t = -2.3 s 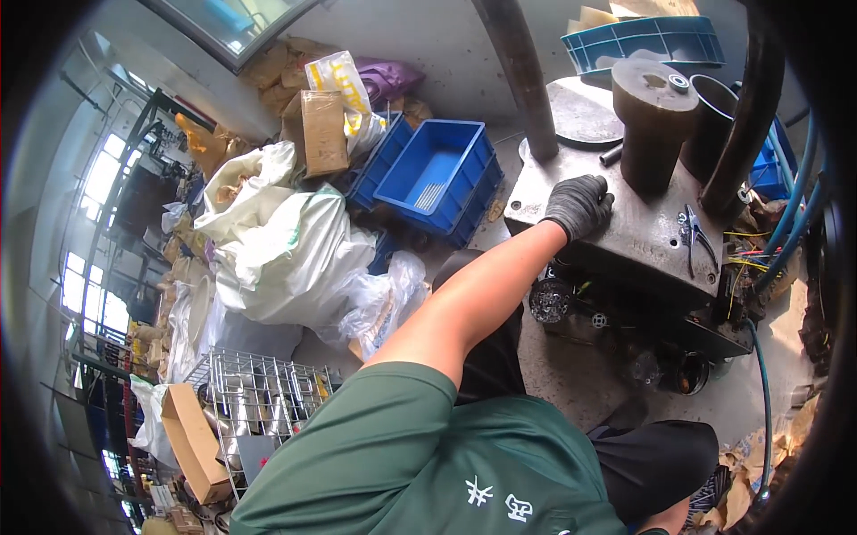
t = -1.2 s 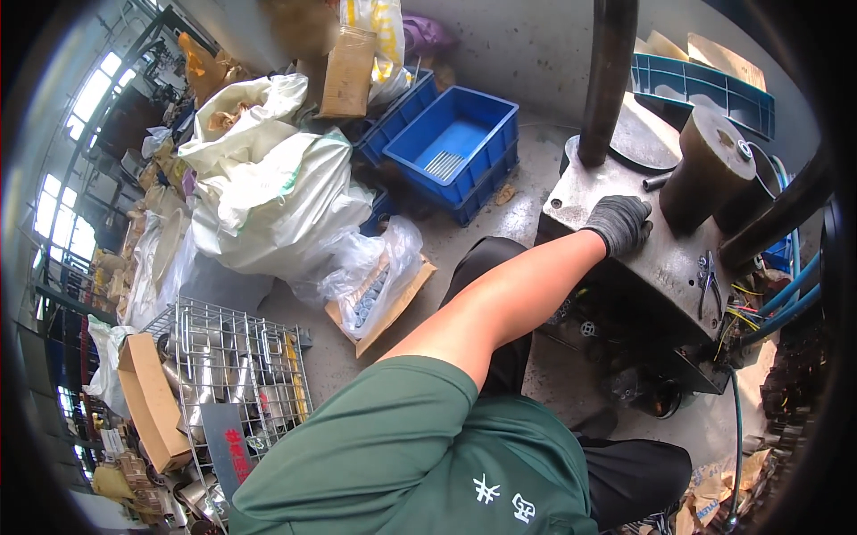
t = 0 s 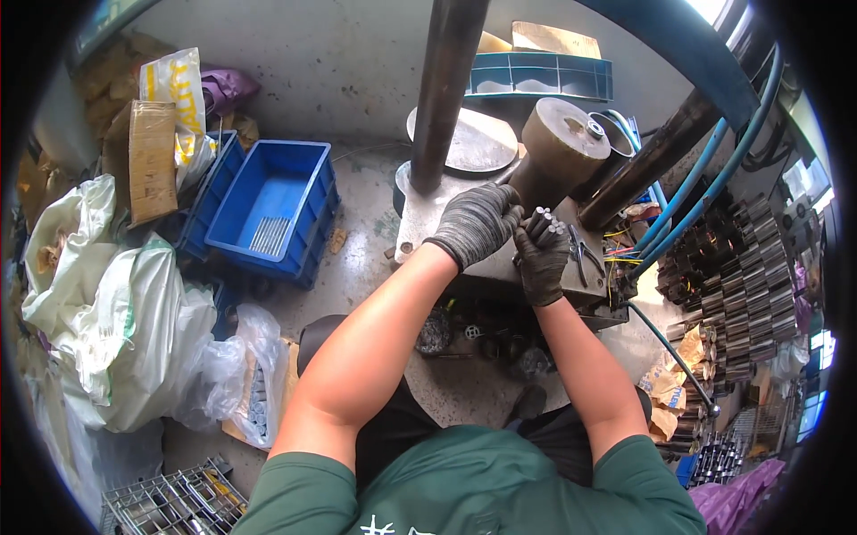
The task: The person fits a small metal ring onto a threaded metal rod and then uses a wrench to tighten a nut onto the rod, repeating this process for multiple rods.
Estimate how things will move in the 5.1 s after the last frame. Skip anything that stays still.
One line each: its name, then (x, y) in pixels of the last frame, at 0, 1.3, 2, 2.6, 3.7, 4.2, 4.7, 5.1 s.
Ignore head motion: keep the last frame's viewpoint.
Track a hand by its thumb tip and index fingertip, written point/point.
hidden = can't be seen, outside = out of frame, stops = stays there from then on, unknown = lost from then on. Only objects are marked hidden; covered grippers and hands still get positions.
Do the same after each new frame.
snap ring pliers: (580, 251) (574, 239) (571, 241) (579, 230) (613, 273) (581, 279) (574, 298) (584, 309)
bunch of metal rods: (542, 226) (514, 242) (516, 233) stops
metal rod: hidden hidden hidden (456, 219) (449, 214) (447, 198) (459, 176) (549, 251)
left hand: (517, 211)/(512, 205) (489, 241)/(488, 207) (463, 237)/(466, 220) (463, 250)/(447, 216) (433, 215)/(445, 199) (448, 180)/(448, 168) (477, 195)/(479, 197) (552, 279)/(552, 272)
right hand: (513, 230)/(529, 227) (572, 246)/(569, 238) (574, 238)/(580, 226) (579, 223)/(582, 216) (607, 261)/(602, 254) (580, 280)/(581, 261) (573, 298)/(577, 289) (570, 286)/(575, 285)

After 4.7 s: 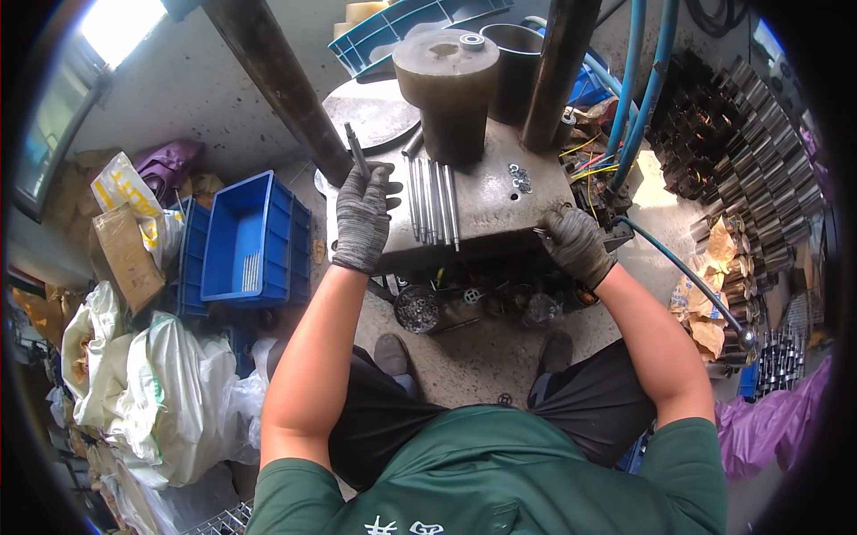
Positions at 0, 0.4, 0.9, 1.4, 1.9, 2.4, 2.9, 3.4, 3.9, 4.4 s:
snap ring pliers: (546, 234) (547, 247) (551, 244) (519, 216) (504, 226) (545, 197) (555, 218) (516, 248) stops
metal rod: (359, 158) (479, 197) (469, 189) (423, 183) (433, 191) (471, 191) (494, 214) (505, 215) (500, 220) (479, 204)
left hand: (384, 168)/(391, 168) (493, 226)/(493, 218) (491, 219)/(492, 224) (450, 200)/(448, 205) (460, 209)/(456, 214) (459, 217)/(468, 221) (472, 229)/(476, 213) (472, 237)/(491, 221) (468, 238)/(489, 221) (451, 218)/(476, 202)
right hand: (544, 234)/(544, 224) (518, 227)/(525, 223) (539, 202)/(537, 200) (532, 246)/(519, 196) (530, 244)/(508, 209) (548, 215)/(541, 189) (561, 236)/(546, 208) (532, 266)/(510, 239) (533, 269)/(510, 241) (519, 281)/(493, 242)

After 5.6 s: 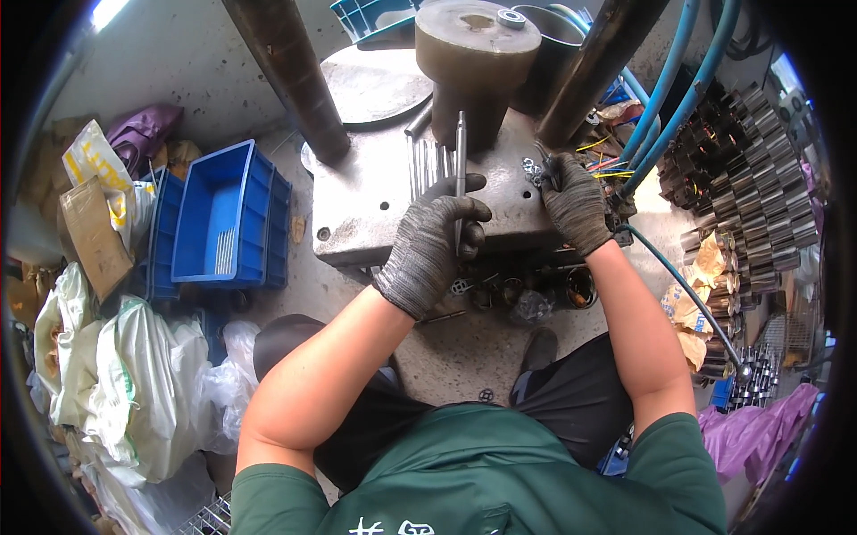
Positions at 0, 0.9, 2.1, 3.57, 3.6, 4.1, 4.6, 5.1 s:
snap ring pliers: (550, 166) (555, 168) (559, 233) (527, 231) (527, 231) (525, 231) (544, 220) (578, 219)
metal rod: (461, 171) (470, 174) (462, 173) (462, 161) (463, 161) (462, 160) (481, 158) (514, 200)
small metal snap ring: hidden hidden hidden (483, 206) (484, 207) (481, 207) (504, 190) (539, 191)
left hand: (470, 202)/(479, 183) (485, 210)/(487, 192) (476, 207)/(480, 192) (479, 199)/(477, 188) (480, 199)/(477, 187) (479, 199)/(477, 187) (478, 194)/(483, 180) (485, 219)/(489, 196)
right hand: (546, 181)/(552, 169) (548, 184)/(556, 168) (563, 232)/(561, 221) (555, 263)/(535, 216) (554, 262)/(535, 215) (553, 261)/(535, 214) (568, 246)/(550, 205) (587, 247)/(575, 203)

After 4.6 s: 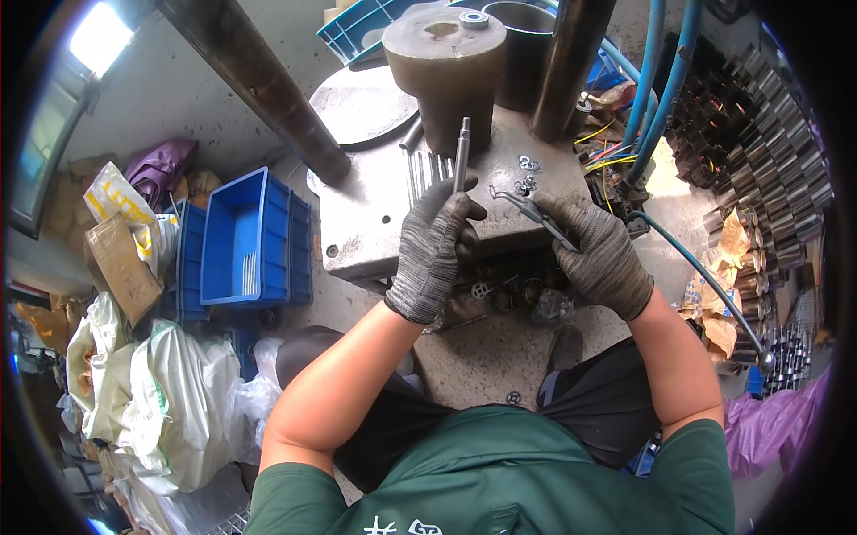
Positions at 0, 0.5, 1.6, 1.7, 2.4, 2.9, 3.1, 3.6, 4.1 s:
snap ring pliers: (538, 217) (573, 211) (544, 242) (558, 214) (547, 213) (534, 200) (528, 212) (528, 195) (519, 238)
metal rod: (461, 163) (501, 200) (455, 222) (407, 173) (345, 169) (339, 196) stops
metal rod: hidden hidden hidden hidden (413, 197) (398, 180) (392, 182) (358, 168) (381, 155)
small metal snap ring: (494, 191) (529, 188) hidden hidden hidden hidden hidden hidden hidden
left hand: (466, 199)/(472, 184) (477, 222)/(480, 199) (458, 209)/(481, 207) (413, 196)/(421, 188) (380, 193)/(373, 175) (400, 205)/(393, 179) (393, 214)/(383, 182) (351, 164)/(343, 141) (392, 164)/(385, 162)
right hand: (566, 241)/(542, 201) (585, 239)/(568, 196) (562, 278)/(529, 247) (565, 256)/(543, 227) (554, 224)/(547, 206) (540, 215)/(537, 192) (531, 226)/(529, 199) (529, 207)/(527, 185) (519, 234)/(519, 228)

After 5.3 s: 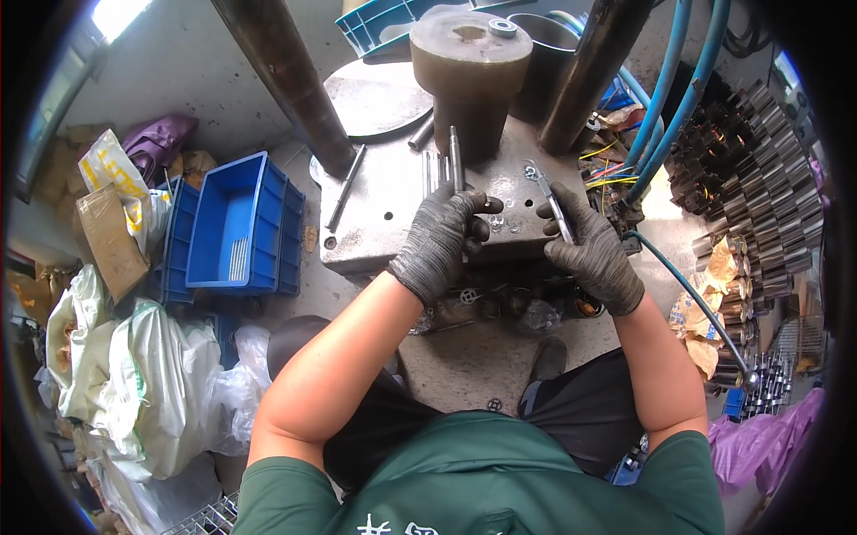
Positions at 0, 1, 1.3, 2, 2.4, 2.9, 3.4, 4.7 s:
snap ring pliers: (556, 211) (525, 224) (528, 223) (584, 215) (538, 249) (526, 255) (514, 267) (551, 219)
metal rod: (457, 169) (444, 168) (460, 170) (506, 203) (521, 220) (503, 208) (443, 178) (454, 169)
left hand: (483, 196)/(482, 198) (474, 197)/(470, 197) (474, 200)/(481, 208) (481, 220)/(487, 204) (484, 233)/(503, 217) (465, 222)/(491, 200) (439, 187)/(460, 173) (469, 209)/(472, 193)
right hand: (552, 246)/(544, 193) (550, 246)/(532, 207) (557, 241)/(537, 205) (585, 240)/(573, 205) (553, 280)/(535, 238) (526, 290)/(504, 247) (534, 278)/(522, 254) (520, 242)/(526, 231)

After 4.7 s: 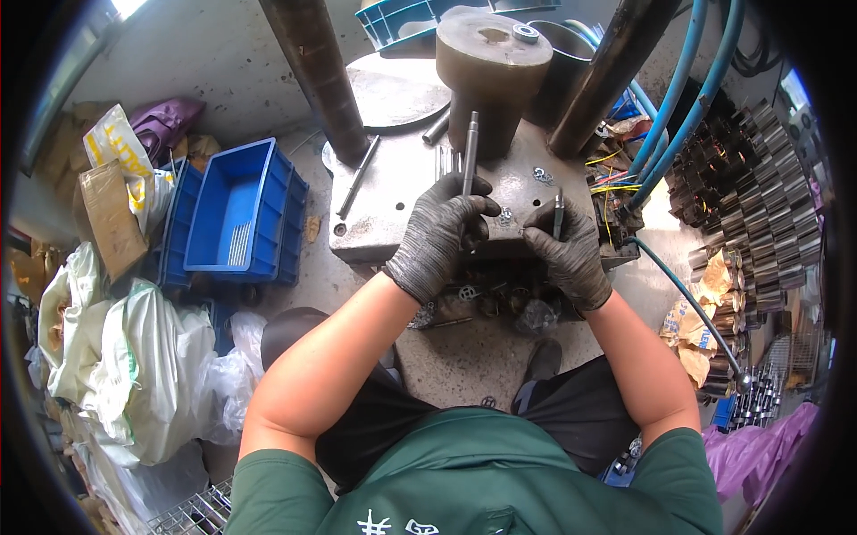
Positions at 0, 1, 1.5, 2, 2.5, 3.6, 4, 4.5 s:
snap ring pliers: (558, 218) (537, 220) (531, 230) (558, 218) (583, 227) (549, 255) (573, 232) (586, 217)
metal rod: (469, 163) (453, 170) (454, 166) (483, 172) (509, 212) (501, 231) (440, 171) (376, 155)
small metal snap ring: hidden (500, 202) (491, 212) (520, 187) (546, 203) hidden hidden hidden
left hand: (482, 203)/(484, 188) (484, 198)/(482, 196) (483, 204)/(476, 204) (486, 201)/(491, 191) (485, 223)/(499, 196) (489, 216)/(516, 224) (444, 197)/(448, 184) (366, 175)/(369, 165)
right hand: (528, 238)/(533, 228) (554, 255)/(547, 200) (558, 250)/(540, 211) (566, 242)/(558, 206) (585, 249)/(577, 213) (550, 280)/(531, 236) (573, 258)/(554, 237) (577, 249)/(566, 222)

